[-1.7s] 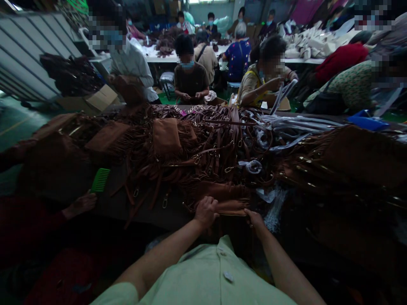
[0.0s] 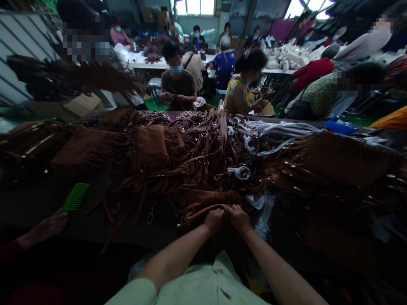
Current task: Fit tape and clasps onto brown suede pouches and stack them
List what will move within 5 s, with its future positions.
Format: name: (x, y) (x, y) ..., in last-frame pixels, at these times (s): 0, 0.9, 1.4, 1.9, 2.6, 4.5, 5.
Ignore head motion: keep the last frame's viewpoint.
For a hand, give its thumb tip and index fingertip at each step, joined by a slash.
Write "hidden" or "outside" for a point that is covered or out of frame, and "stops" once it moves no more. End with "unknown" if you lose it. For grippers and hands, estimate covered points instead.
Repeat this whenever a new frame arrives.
coiled white tape roll: (243, 173) (243, 173) (243, 173) (243, 173) (245, 173) (197, 203) (197, 203)
left hand: (222, 215)/(224, 214) (227, 220)/(226, 214) (225, 218)/(226, 219) (225, 219)/(226, 221) (225, 220)/(227, 218) stops
right hand: (232, 214)/(226, 211) (234, 213)/(233, 211) (236, 213)/(231, 210) (231, 212)/(230, 214) (240, 177)/(243, 171) (244, 225)/(244, 233) (230, 246)/(231, 250)

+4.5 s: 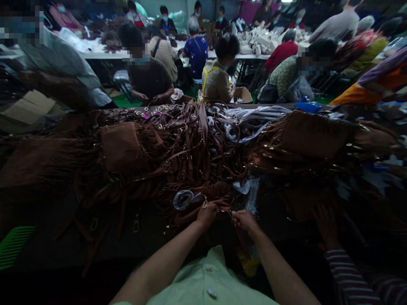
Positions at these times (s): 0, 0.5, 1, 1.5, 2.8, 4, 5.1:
left hand: (217, 211)/(219, 211) (217, 212)/(218, 209) (219, 209)/(218, 209) (216, 210)/(219, 209) (214, 204)/(216, 205) stops
right hand: (233, 211)/(234, 219) (223, 234)/(224, 238) (221, 205)/(222, 207) (222, 206)/(221, 208) unknown

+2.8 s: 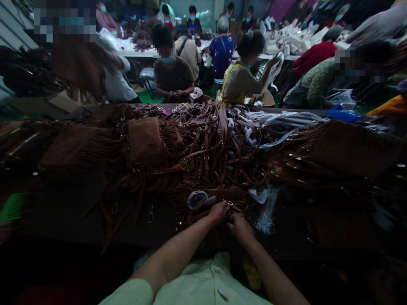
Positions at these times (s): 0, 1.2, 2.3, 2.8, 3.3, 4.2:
left hand: (227, 208)/(229, 209) (227, 207)/(228, 206) (229, 208)/(228, 206) (228, 208)/(227, 206) (230, 201)/(231, 200) (229, 205)/(227, 200)

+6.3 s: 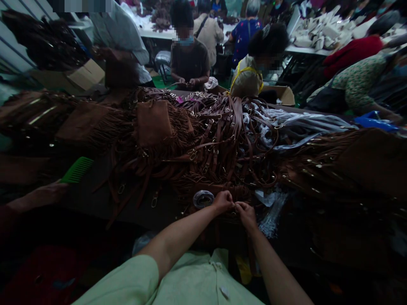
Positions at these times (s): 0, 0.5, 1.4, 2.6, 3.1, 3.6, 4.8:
coiled white tape roll: (203, 199) (203, 199) (203, 199) (213, 225) (218, 219) hidden hidden
left hand: (233, 205)/(231, 201) (233, 205)/(231, 201) (233, 208)/(230, 203) (209, 210)/(210, 204) (213, 206)/(215, 204) (209, 211)/(212, 209) (192, 211)/(186, 213)
right hand: (235, 204)/(234, 204) (235, 204)/(234, 203) (235, 207)/(233, 208) (222, 227)/(214, 221) (228, 222)/(223, 212) (222, 215)/(223, 212) (223, 224)/(225, 228)

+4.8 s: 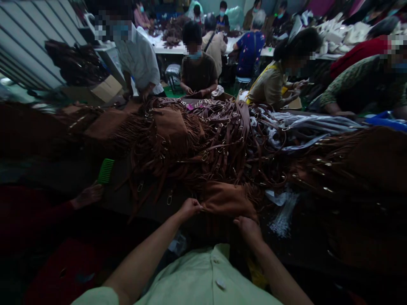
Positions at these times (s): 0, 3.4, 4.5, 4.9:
brown suede fringed pouch: (228, 202) (237, 196) (229, 203) (233, 204)
left hand: (206, 207)/(200, 210) (199, 201)/(196, 185) (251, 232)/(249, 228) (210, 214)/(206, 216)
right hand: (236, 221)/(237, 225) (248, 204)/(249, 205) (249, 213)/(247, 219) (255, 215)/(256, 221)

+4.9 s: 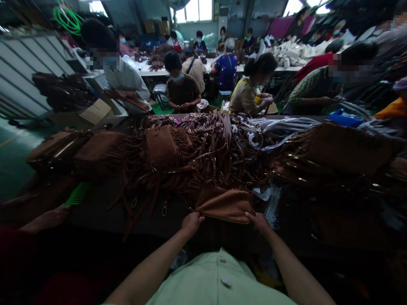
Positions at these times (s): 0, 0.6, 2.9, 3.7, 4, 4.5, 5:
brown suede fringed pouch: (224, 206) (224, 205) (221, 199) (224, 198) stops
left hand: (204, 218)/(201, 221) (224, 217)/(223, 216) (233, 211)/(236, 214) (235, 210)/(236, 210) stops
right hand: (245, 213)/(246, 219) (242, 214)/(244, 221) (242, 202)/(238, 202) (280, 200)/(279, 199) (284, 200)/(285, 200) (304, 216)/(299, 218) (259, 215)/(258, 216)

